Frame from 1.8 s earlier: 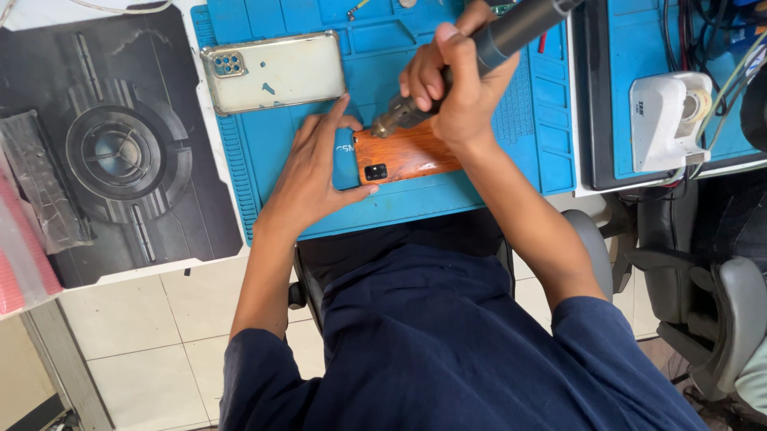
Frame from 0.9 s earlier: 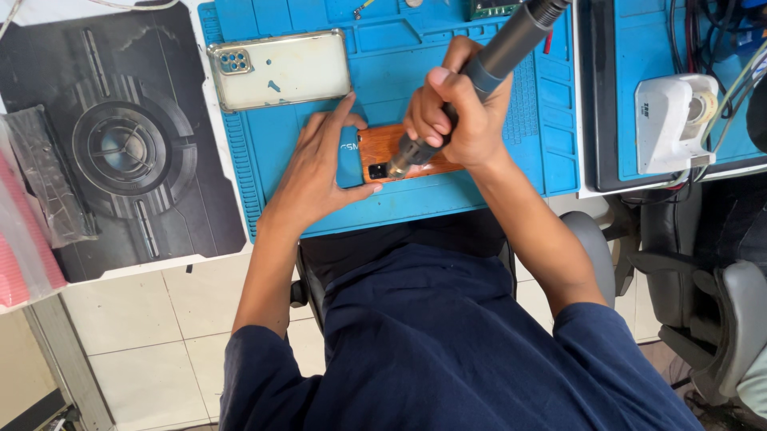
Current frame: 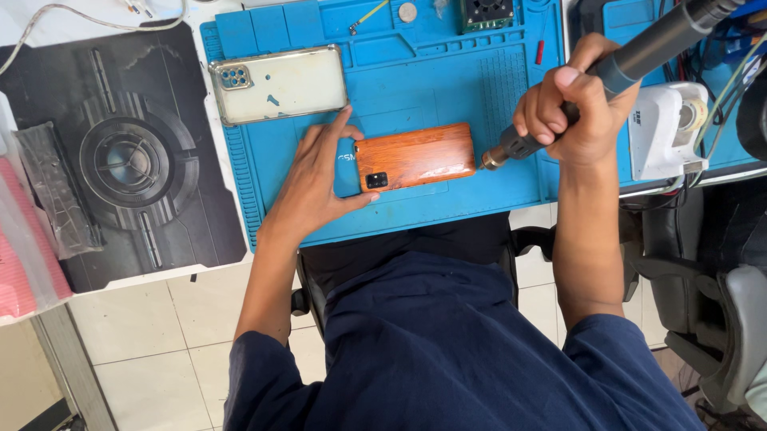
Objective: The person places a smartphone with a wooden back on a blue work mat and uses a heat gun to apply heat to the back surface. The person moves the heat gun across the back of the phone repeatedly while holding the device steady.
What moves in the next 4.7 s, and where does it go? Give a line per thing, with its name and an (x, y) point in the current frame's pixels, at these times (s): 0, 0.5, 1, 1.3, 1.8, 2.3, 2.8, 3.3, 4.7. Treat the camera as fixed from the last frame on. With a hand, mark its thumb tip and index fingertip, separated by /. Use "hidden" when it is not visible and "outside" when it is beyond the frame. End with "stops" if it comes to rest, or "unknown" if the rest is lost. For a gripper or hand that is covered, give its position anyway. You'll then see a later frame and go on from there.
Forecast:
gray and black heat gun: (596, 84) (590, 52) (579, 70) (584, 50) (582, 49) (576, 80) (521, 94) (442, 102) (468, 89)
right hand: (569, 69)/(578, 89) (566, 28)/(573, 50) (556, 54)/(563, 78) (562, 25)/(568, 49) (562, 25)/(568, 50) (550, 64)/(559, 88) (494, 80)/(507, 95) (417, 83)/(432, 103) (456, 51)/(465, 76)

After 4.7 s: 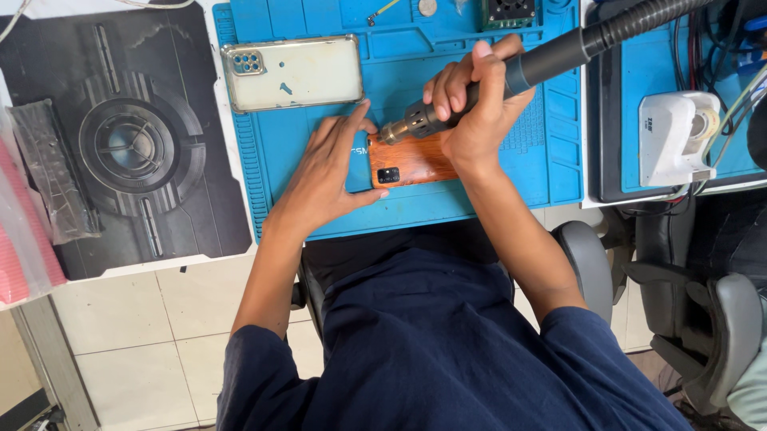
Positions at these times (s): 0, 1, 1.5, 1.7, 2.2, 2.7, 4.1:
gray and black heat gun: (491, 86) (618, 81) (595, 74) (550, 73) (485, 72) (465, 98) (613, 90)
right hand: (483, 46)/(488, 73) (623, 42)/(609, 77) (596, 33)/(589, 63) (542, 32)/(545, 60) (469, 37)/(477, 61) (442, 69)/(453, 94) (592, 61)/(596, 89)

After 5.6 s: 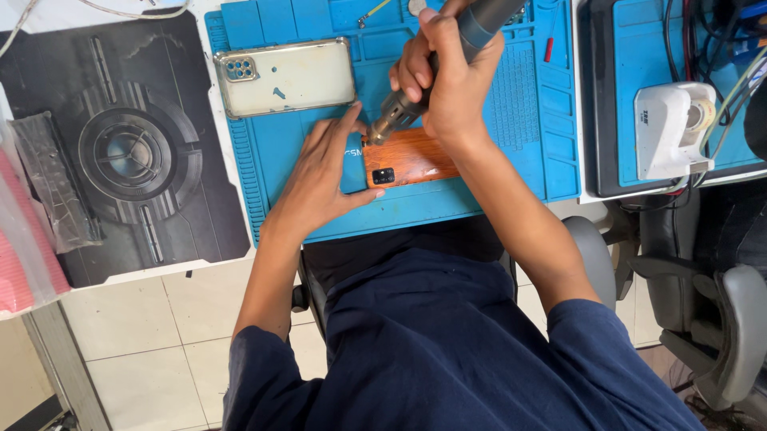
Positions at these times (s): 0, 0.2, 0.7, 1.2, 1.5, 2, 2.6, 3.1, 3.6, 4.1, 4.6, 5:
gray and black heat gun: (453, 50) (450, 68) (486, 94) (575, 88) (594, 68) (567, 38) (448, 47) (442, 75) (480, 88) (541, 85) (502, 87) (444, 94)
right hand: (431, 14)/(443, 38) (423, 33)/(439, 60) (455, 70)/(471, 91) (543, 67)/(559, 96) (571, 40)/(583, 68) outside/(548, 33) (423, 9)/(430, 35) (411, 46)/(432, 72) (446, 65)/(466, 87) (507, 64)/(526, 79) (467, 66)/(488, 86) (410, 72)/(431, 95)

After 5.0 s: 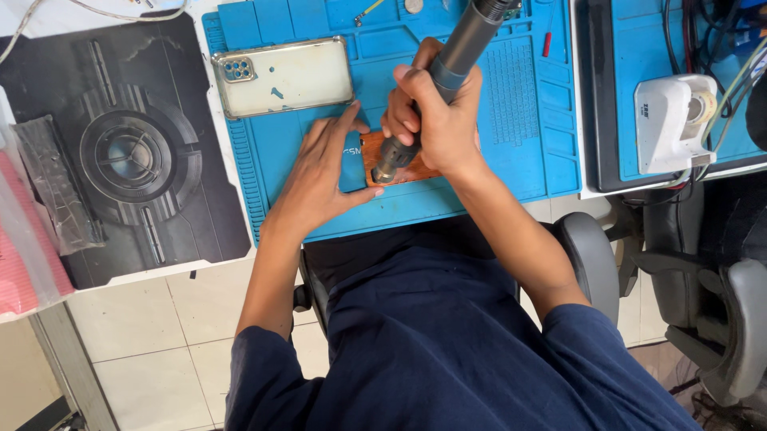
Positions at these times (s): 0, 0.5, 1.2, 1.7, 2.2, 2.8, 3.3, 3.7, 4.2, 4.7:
gray and black heat gun: (437, 89) (451, 69) (459, 68) (534, 57) (595, 53) (522, 52) (446, 72) (443, 94) (518, 90) (593, 74)
right hand: (403, 68)/(424, 90) (429, 32)/(439, 60) (439, 30)/(447, 57) (518, 14)/(526, 42) (587, 7)/(587, 40) (505, 12)/(511, 37) (422, 36)/(432, 65) (413, 67)/(431, 93) (487, 65)/(502, 88) (571, 42)/(578, 74)

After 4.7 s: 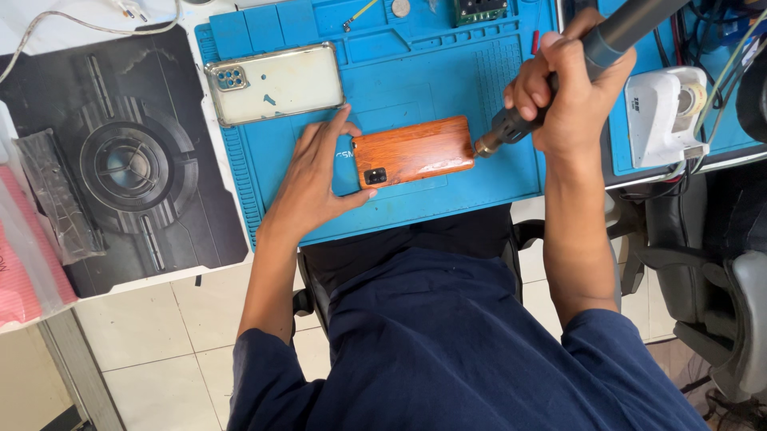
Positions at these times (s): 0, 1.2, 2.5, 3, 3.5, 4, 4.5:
gray and black heat gun: (580, 67) (436, 59) (545, 68) (556, 33) (472, 45) (430, 76) (464, 97)
right hand: (556, 37)/(566, 68) (414, 17)/(425, 46) (512, 42)/(531, 68) outside/(530, 33) (457, 3)/(460, 31) (396, 48)/(415, 76) (430, 78)/(450, 97)

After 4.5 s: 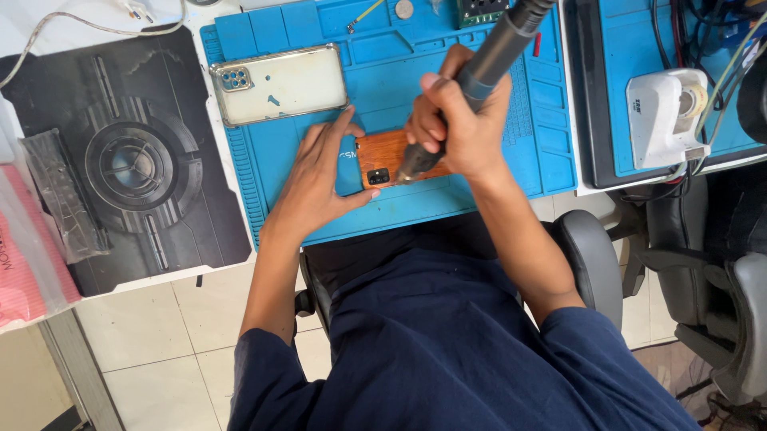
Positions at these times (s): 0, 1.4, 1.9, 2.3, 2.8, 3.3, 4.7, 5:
gray and black heat gun: (465, 96) (485, 44) (433, 72) (459, 84) (532, 66) (534, 31) (508, 76) (537, 54)
right hand: (431, 77)/(451, 97) outside/(469, 34) (401, 45)/(419, 71) (423, 68)/(445, 88) (499, 45)/(519, 71) outside/(509, 19) (469, 64)/(493, 84) (500, 36)/(517, 56)

